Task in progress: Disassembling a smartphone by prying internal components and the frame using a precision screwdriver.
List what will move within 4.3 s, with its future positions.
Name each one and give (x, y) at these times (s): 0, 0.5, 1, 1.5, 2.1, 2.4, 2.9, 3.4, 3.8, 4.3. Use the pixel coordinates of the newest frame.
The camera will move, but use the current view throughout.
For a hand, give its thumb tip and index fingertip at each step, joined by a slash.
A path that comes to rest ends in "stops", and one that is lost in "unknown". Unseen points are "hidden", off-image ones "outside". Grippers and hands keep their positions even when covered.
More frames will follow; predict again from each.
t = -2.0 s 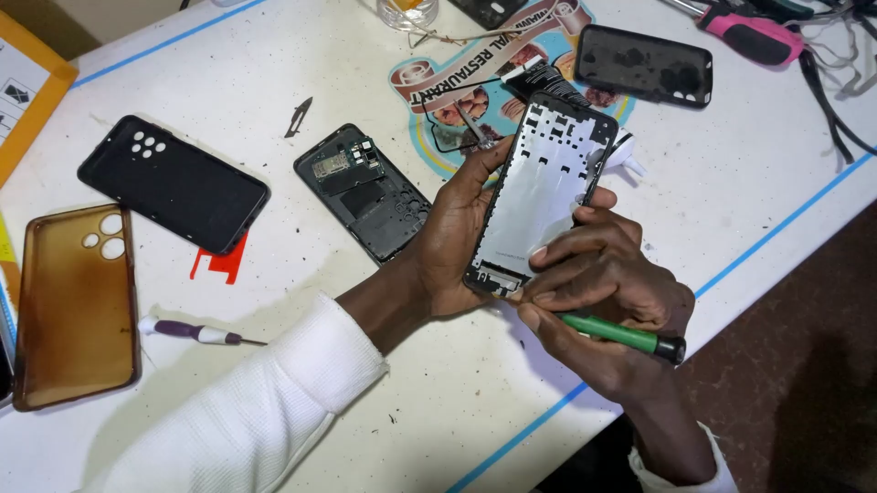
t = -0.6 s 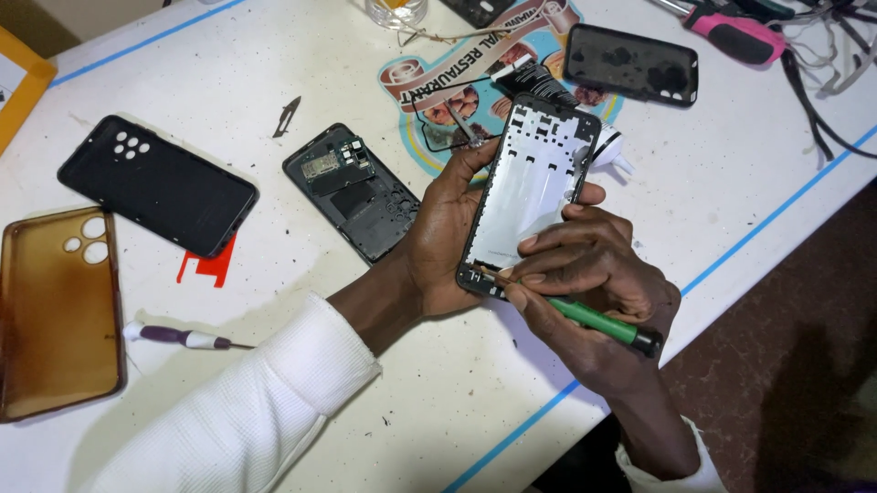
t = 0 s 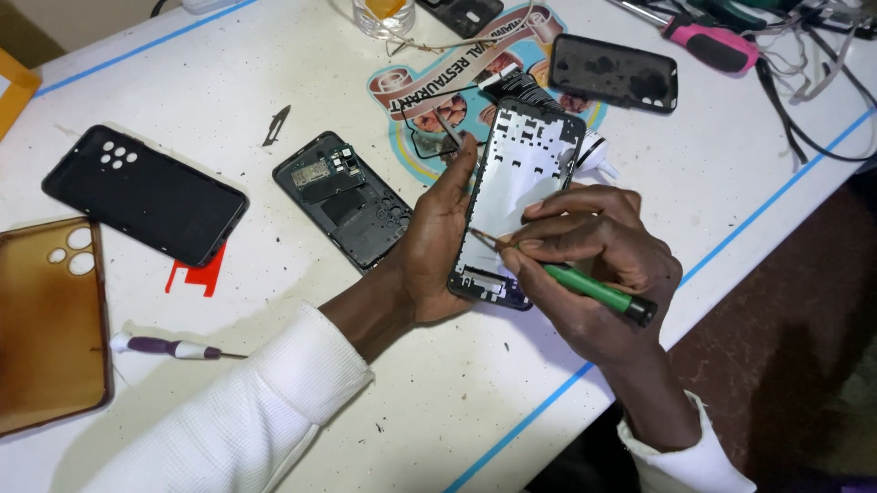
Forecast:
black phone frame with silver inner plate: (517, 205) (525, 215) (525, 222) (528, 221) (529, 220) (524, 224) (529, 228) (527, 228) (539, 226) (531, 235)
green precision screwdriver: (569, 278) (607, 224) (618, 201) (623, 199) (634, 207) (631, 203) (629, 203) (639, 201) (650, 205) (640, 201)
left hand: (474, 136)/(559, 165) (473, 134)/(569, 203) (509, 146)/(578, 225) (513, 145)/(587, 229) (504, 144)/(582, 233) (503, 147)/(581, 241) (506, 151)/(578, 259) (501, 150)/(580, 234) (513, 161)/(533, 99) (511, 159)/(581, 252)
right hand: (500, 250)/(534, 254) (548, 187)/(567, 176) (570, 142)/(583, 148) (574, 143)/(589, 149) (586, 144)/(606, 158) (573, 150)/(593, 155) (567, 159)/(588, 159) (576, 162)/(604, 161) (596, 159)/(623, 168) (575, 170)/(602, 169)

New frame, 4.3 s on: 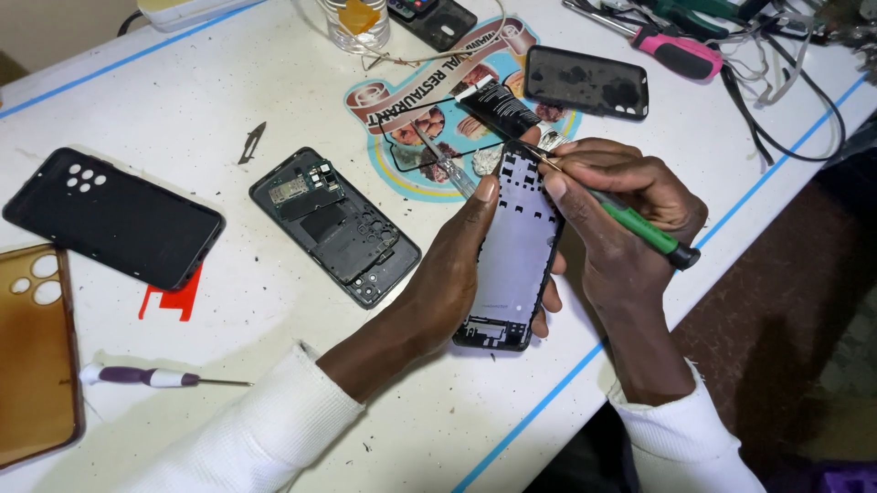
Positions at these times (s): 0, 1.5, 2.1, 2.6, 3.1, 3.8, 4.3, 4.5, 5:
black phone frame with silver inner plate: (510, 246) (519, 259) (491, 273) stops
green precision screwdriver: (614, 210) (681, 208) (706, 230) (537, 284) (501, 277) (503, 280) (511, 280) (520, 281) (550, 272)
left hand: (487, 173)/(560, 261) (487, 190)/(577, 222) (441, 160)/(540, 168) (441, 169)/(526, 180) (425, 165)/(524, 178) (439, 175)/(514, 182) (449, 187)/(517, 186) (447, 187)/(514, 184) (444, 182)/(511, 181)
right hand: (550, 181)/(576, 180) (694, 169)/(620, 166) (692, 192)/(640, 183) (495, 242)/(487, 225) (464, 248)/(468, 230) (468, 247)/(469, 232) (480, 250)/(481, 234) (488, 245)/(492, 231) (514, 229)/(520, 219)

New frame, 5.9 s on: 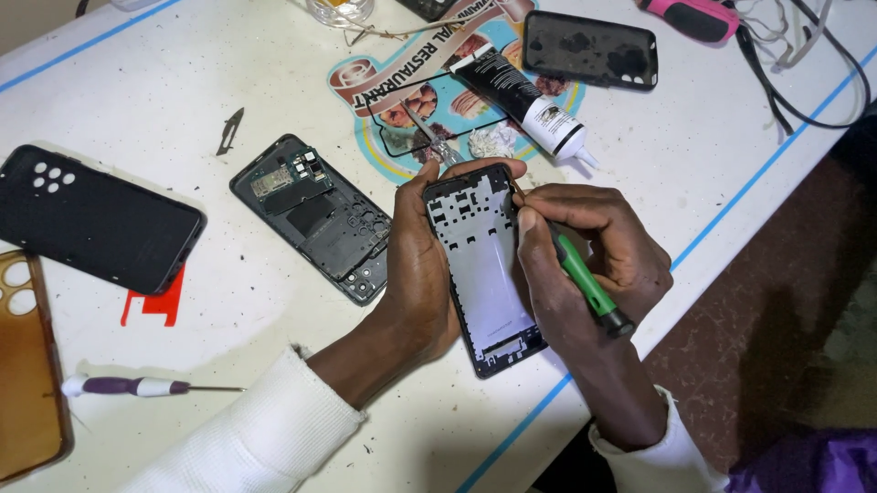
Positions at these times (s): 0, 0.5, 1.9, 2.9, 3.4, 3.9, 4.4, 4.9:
black phone frame with silver inner plate: (488, 270) (489, 271) (487, 276) (490, 273) (492, 274) (491, 280) stops
green precision screwdriver: (566, 255) (563, 254) (555, 291) (603, 339) (575, 328) (568, 312) (597, 320) (647, 321)
left hand: (432, 163)/(511, 165) (432, 167)/(505, 164) (434, 169)/(513, 173) (397, 154)/(519, 181) (404, 154)/(521, 184) (409, 157)/(520, 190) (417, 160)/(531, 195) (416, 160)/(532, 191)
right hand: (531, 205)/(538, 201) (527, 204)/(529, 199) (520, 244)/(533, 236) (551, 295)/(556, 282) (539, 274)/(542, 276) (533, 255)/(540, 261) (545, 267)/(550, 261) (581, 282)/(598, 287)

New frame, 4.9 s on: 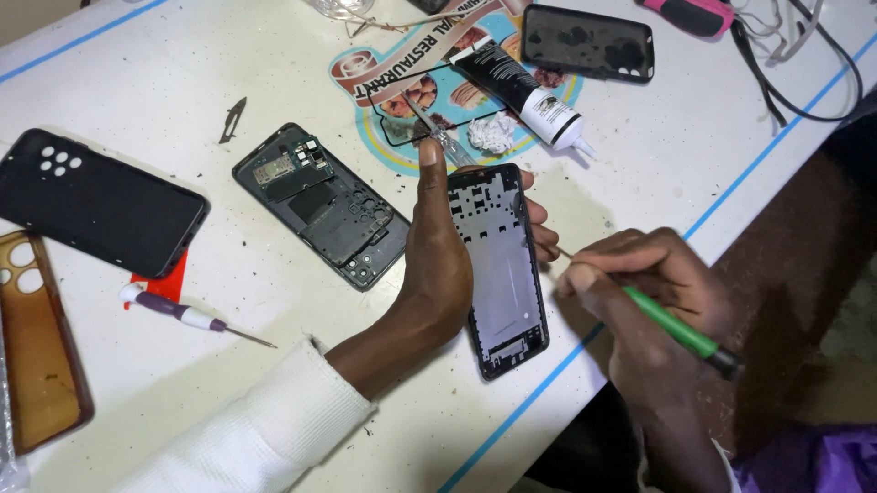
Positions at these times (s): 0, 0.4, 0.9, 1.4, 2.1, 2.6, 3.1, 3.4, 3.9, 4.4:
black phone frame with silver inner plate: (496, 271) (498, 268) (499, 289) (504, 261) (475, 233) (471, 215) (466, 202) (457, 193) (450, 188) (443, 180)
green precision screwdriver: (645, 305) (621, 270) (574, 270) (637, 281) (577, 328) (524, 368) (515, 355) (511, 341) (507, 337) (496, 332)
left hand: (418, 147)/(532, 180) (421, 148)/(520, 175) (447, 167)/(529, 179) (427, 211)/(524, 169) (448, 209)/(509, 208) (434, 202)/(499, 208) (431, 193)/(491, 198) (423, 183)/(484, 193) (415, 177)/(481, 185) (407, 171)/(473, 182)
right hand: (580, 268)/(597, 272) (570, 232)/(570, 229) (540, 254)/(534, 246) (569, 244)/(569, 228) (542, 299)/(566, 281) (490, 341)/(494, 339) (481, 336)/(486, 335) (474, 317)/(491, 324) (468, 315)/(488, 320) (462, 312)/(475, 322)

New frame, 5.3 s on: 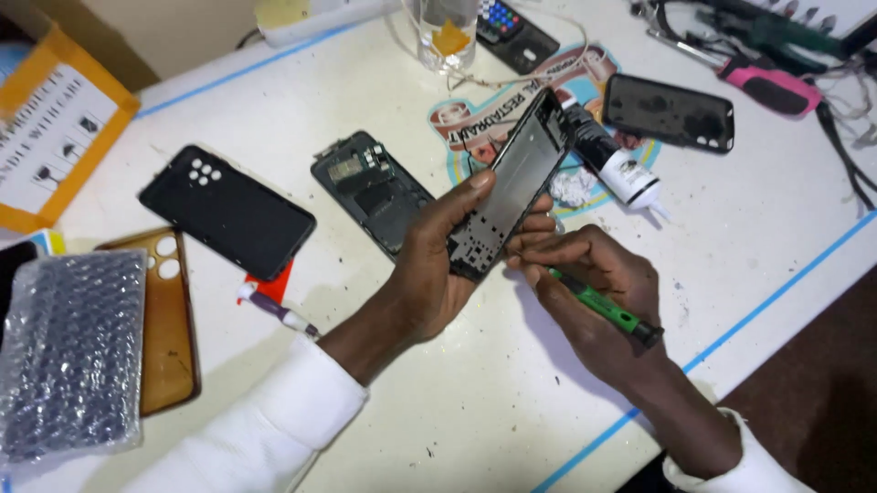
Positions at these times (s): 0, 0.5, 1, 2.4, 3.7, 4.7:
green precision screwdriver: (582, 292) (575, 283) (578, 286) (560, 311) (555, 313) (565, 319)
left hand: (485, 177)/(541, 187) (484, 166)/(539, 183) (482, 167)/(543, 188) (463, 164)/(533, 179) (466, 165)/(516, 158) (460, 167)/(538, 179)
right hand: (532, 271)/(532, 261) (531, 266)/(529, 259) (535, 269)/(535, 265) (514, 297)/(507, 292) stops

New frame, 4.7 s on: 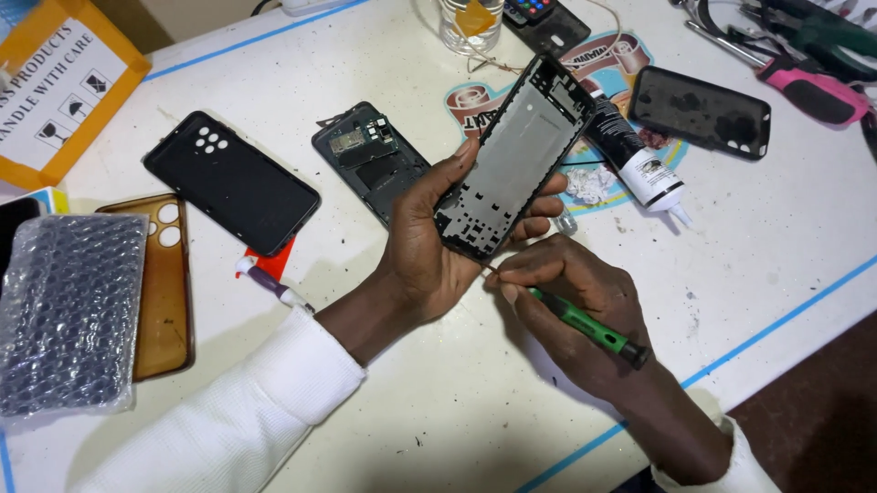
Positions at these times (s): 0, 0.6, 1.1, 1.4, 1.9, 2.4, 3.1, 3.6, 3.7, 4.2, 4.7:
green precision screwdriver: (563, 310) (559, 320) (600, 291) (661, 218) (645, 211) (646, 204) (639, 221) (619, 237) (608, 245) (631, 225) (629, 233)
left hand: (466, 144)/(548, 163) (476, 148)/(549, 160) (479, 150)/(548, 165) (491, 148)/(551, 157) (500, 152)/(553, 165) (501, 153)/(552, 164) (505, 161)/(544, 163) (498, 158)/(540, 157) (496, 156)/(541, 164) (497, 157)/(544, 166) (502, 163)/(546, 167)
right hand: (511, 286)/(504, 283) (515, 290)/(519, 293) (554, 243)/(559, 248) (598, 178)/(611, 178) (573, 181)/(587, 181) (583, 171)/(601, 171) (565, 195)/(578, 198) (546, 207)/(554, 214) (543, 215)/(556, 228) (567, 190)/(579, 198) (568, 196)/(579, 202)

